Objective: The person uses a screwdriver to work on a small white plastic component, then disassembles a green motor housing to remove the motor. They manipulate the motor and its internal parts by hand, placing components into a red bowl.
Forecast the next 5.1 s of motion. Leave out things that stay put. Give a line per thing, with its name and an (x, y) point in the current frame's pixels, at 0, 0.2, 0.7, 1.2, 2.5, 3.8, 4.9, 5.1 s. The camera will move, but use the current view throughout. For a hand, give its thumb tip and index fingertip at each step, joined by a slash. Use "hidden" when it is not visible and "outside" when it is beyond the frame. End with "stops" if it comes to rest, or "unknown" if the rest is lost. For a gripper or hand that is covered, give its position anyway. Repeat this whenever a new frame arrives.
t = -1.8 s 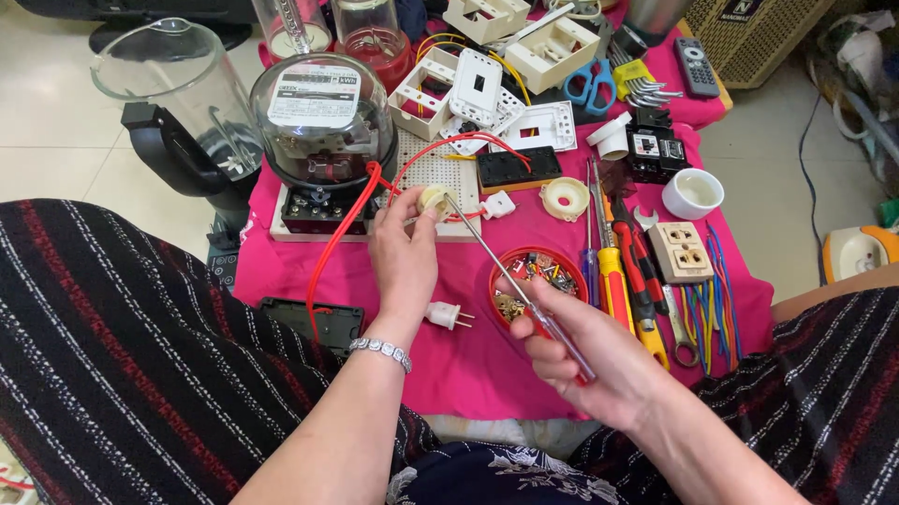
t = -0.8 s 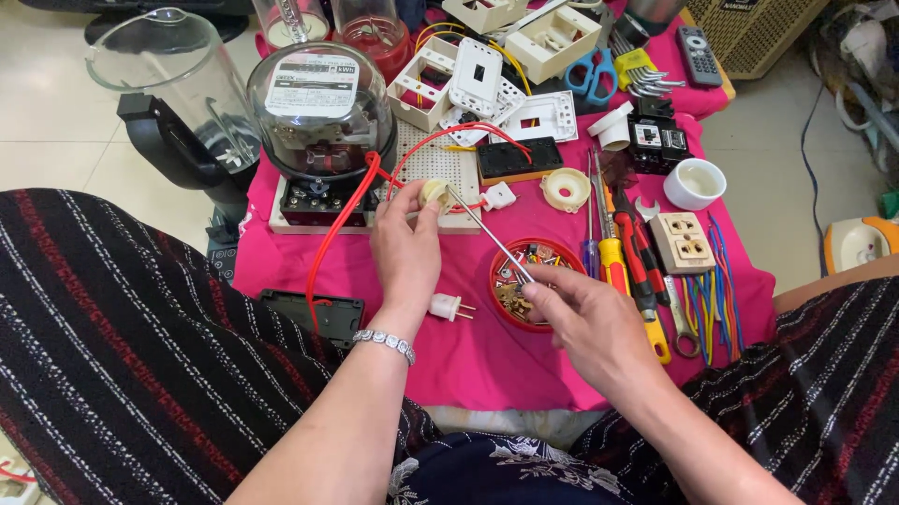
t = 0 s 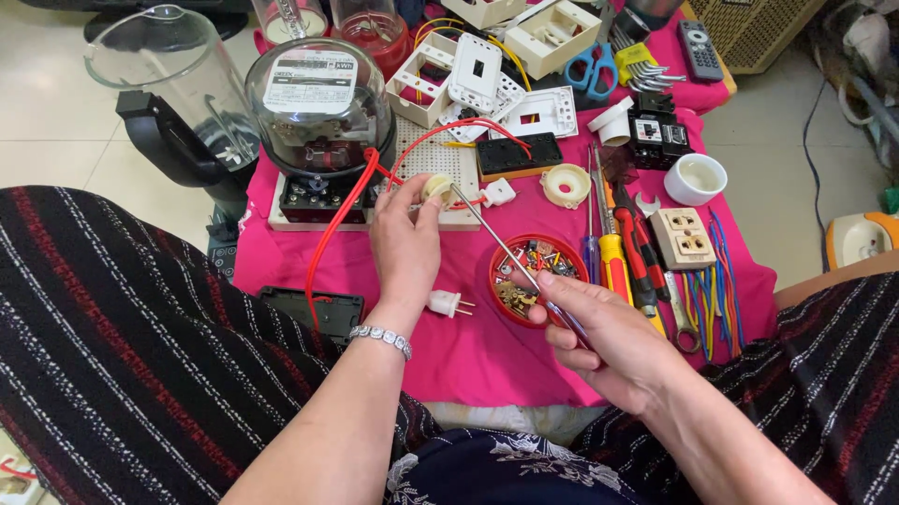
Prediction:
red-handled screwdriver: (531, 281) (532, 258) (567, 244) (546, 215) (534, 232) (551, 222) (536, 225) (527, 251)
small round white socket insert: (438, 189) (431, 189) (462, 191) (498, 232) (489, 240) (505, 234) (457, 205) (445, 202)
left hand: (440, 205)/(434, 179) (422, 193)/(409, 183) (445, 187)/(438, 186) (486, 216)/(489, 211) (483, 218)/(484, 225) (507, 236)/(498, 230) (458, 205)/(439, 191) (450, 205)/(428, 190)
right hand: (536, 267)/(519, 286) (536, 266)/(524, 278) (541, 261)/(550, 264) (514, 218)/(524, 226) (494, 245)/(514, 240) (517, 230)/(535, 231) (524, 242)/(520, 237) (526, 281)/(524, 240)

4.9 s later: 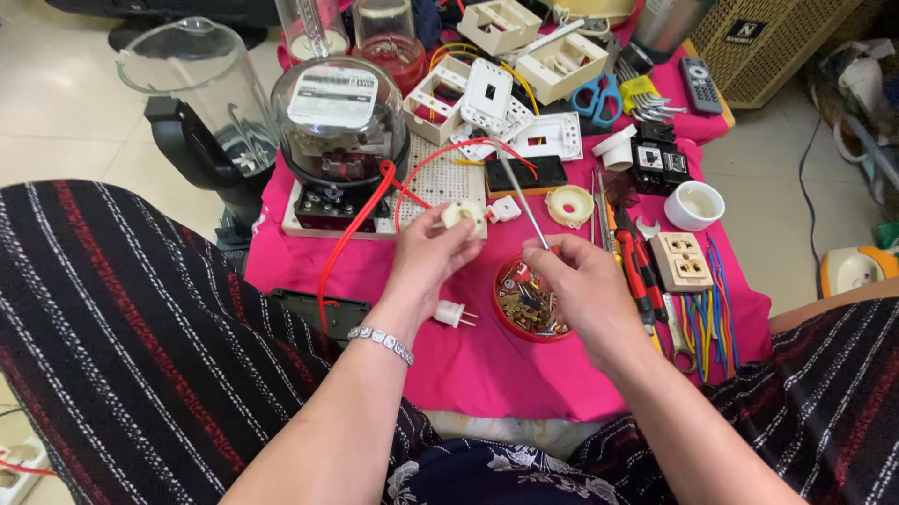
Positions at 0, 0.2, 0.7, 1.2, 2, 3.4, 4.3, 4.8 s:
red-handled screwdriver: (542, 241) (532, 266) (537, 288) (536, 286) (539, 288) (533, 305) (528, 305) (523, 294)
small round white socket insert: (465, 219) (453, 216) (452, 219) (457, 220) (451, 216) (451, 204) (443, 205) (442, 208)
left hand: (466, 219)/(448, 205) (459, 219)/(437, 203) (457, 227)/(443, 204) (462, 229)/(446, 206) (455, 232)/(451, 204) (451, 219)/(446, 196) stops
right hand: (529, 257)/(526, 252) (531, 295)/(529, 255) (555, 324)/(544, 288) (549, 324)/(542, 286) (556, 323)/(547, 287) (556, 295)/(525, 300) (557, 300)/(516, 305) (556, 300)/(526, 302)

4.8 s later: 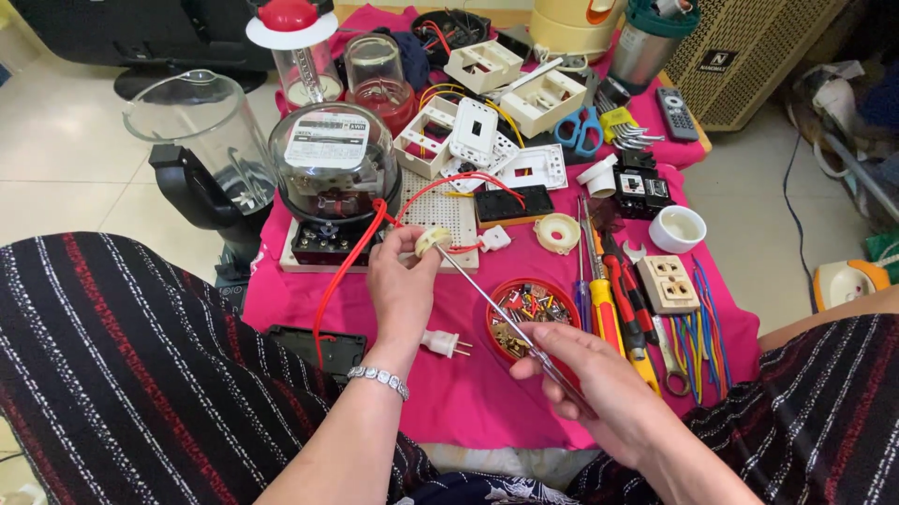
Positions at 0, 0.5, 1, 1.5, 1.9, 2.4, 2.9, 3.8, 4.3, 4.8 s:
left hand: (435, 253)/(426, 236) (436, 249)/(426, 237) (437, 251)/(426, 237) (437, 251)/(434, 229) (443, 247)/(437, 232) (443, 248)/(440, 232) (446, 246)/(441, 231) stops
right hand: (546, 331)/(517, 333) (543, 335)/(518, 338) (543, 337)/(512, 333) (524, 345)/(510, 320) (534, 346)/(509, 326) (539, 338)/(509, 325) (524, 347)/(505, 318) (532, 344)/(505, 317) (539, 337)/(499, 316) (542, 339)/(501, 317)

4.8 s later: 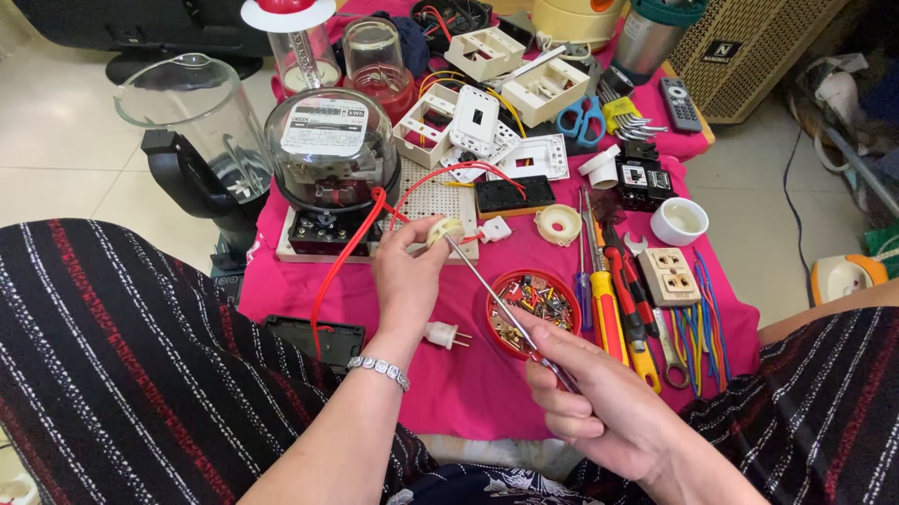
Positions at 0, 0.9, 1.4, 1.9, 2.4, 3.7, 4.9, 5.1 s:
red-handled screwdriver: (520, 327) (560, 229) (552, 248) (538, 257) (532, 250) stops
small round white socket insert: (445, 233) (429, 233) (429, 223) (434, 226) (437, 227) (461, 286) (448, 268) (448, 269)
left hand: (453, 238)/(445, 226) (415, 221)/(419, 224) (405, 214)/(415, 225) (417, 217)/(422, 228) (425, 225)/(420, 221) (468, 270)/(468, 265) stops
right hand: (543, 333)/(502, 309) (564, 224)/(539, 227) (550, 269)/(549, 247) (548, 270)/(543, 255) (575, 253)/(570, 246) (572, 255)/(566, 246) (567, 258)/(561, 255) (566, 256)/(559, 253)

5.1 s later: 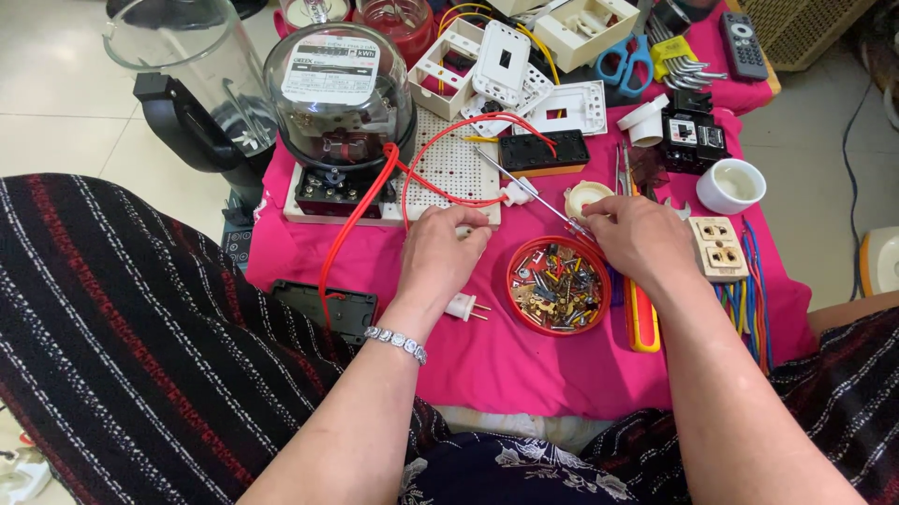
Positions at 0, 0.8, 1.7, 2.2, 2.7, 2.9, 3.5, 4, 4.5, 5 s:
left hand: (483, 237)/(485, 228) (442, 198)/(448, 187) (456, 220)/(465, 211) (457, 219)/(466, 211) (460, 219)/(468, 211) (463, 219)/(468, 212) (468, 233)/(475, 222) stops

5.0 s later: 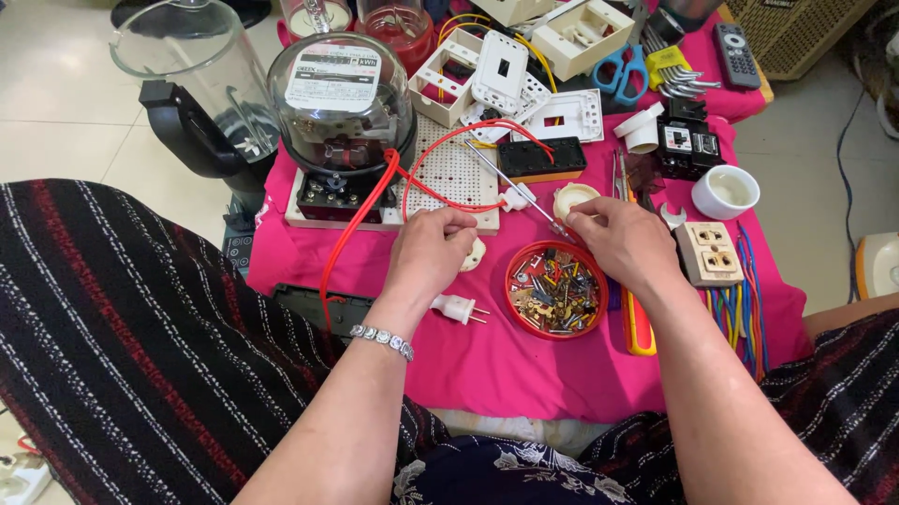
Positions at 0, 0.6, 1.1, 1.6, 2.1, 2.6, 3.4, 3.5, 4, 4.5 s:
left hand: (470, 242)/(475, 232) (471, 240)/(474, 231) (470, 240)/(475, 230) (393, 208)/(400, 202) (402, 210)/(405, 199) (419, 212)/(426, 203) (476, 204)/(487, 198) (499, 188)/(510, 180) (658, 49)/(629, 59) outside
right hand: (578, 221)/(575, 217) (579, 213)/(624, 157) (565, 224)/(591, 189) (578, 215)/(586, 195) (572, 234)/(570, 221) (562, 242)/(562, 226) (582, 219)/(578, 214) (595, 201)/(592, 194) (717, 52)/(715, 72) outside

